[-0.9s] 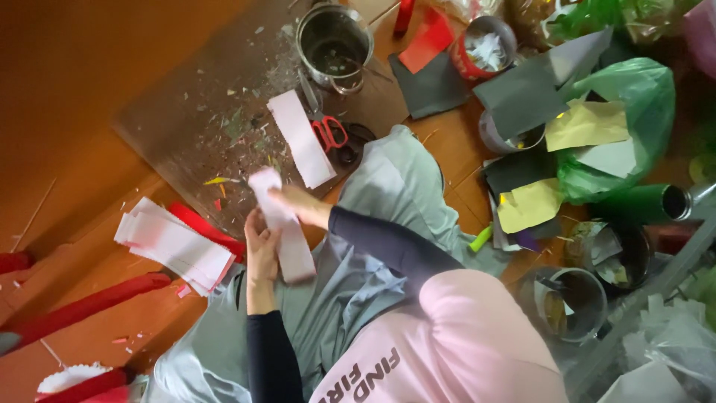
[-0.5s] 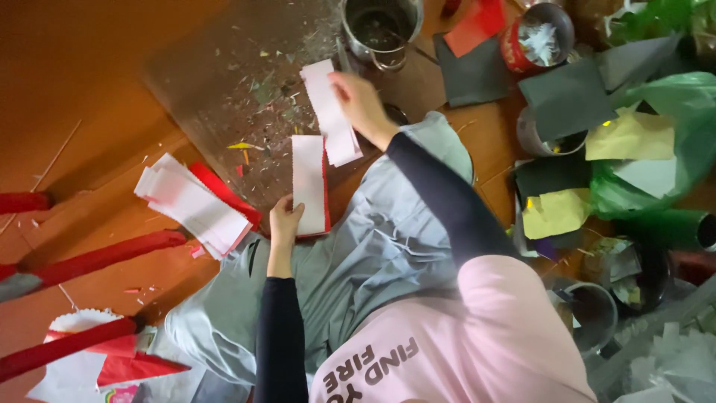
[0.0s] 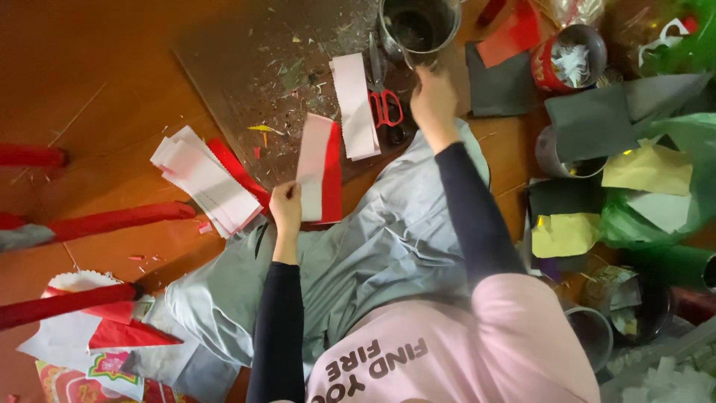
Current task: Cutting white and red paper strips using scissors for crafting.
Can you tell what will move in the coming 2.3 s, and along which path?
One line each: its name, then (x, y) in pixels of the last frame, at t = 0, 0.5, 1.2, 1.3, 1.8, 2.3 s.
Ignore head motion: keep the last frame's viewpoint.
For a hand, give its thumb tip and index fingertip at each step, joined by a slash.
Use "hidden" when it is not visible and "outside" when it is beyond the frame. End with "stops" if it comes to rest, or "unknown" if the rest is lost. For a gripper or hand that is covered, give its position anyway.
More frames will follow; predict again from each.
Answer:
white paper strip with serrated edges: (313, 168) (298, 161) (300, 157) (300, 157) (298, 155) (303, 151)
thin glue brush: (405, 54) (394, 80) (297, 159) (310, 183) (345, 210) (284, 133)
left hand: (298, 185)/(296, 183) (294, 181)/(295, 176) (304, 185)/(311, 180) (305, 185)/(312, 179) (300, 187)/(309, 180) (305, 180)/(315, 176)
right hand: (421, 82)/(422, 64) (404, 92)/(393, 95) (342, 179)/(326, 163) (353, 200)/(339, 185) (383, 228)/(375, 217) (322, 157)/(308, 138)

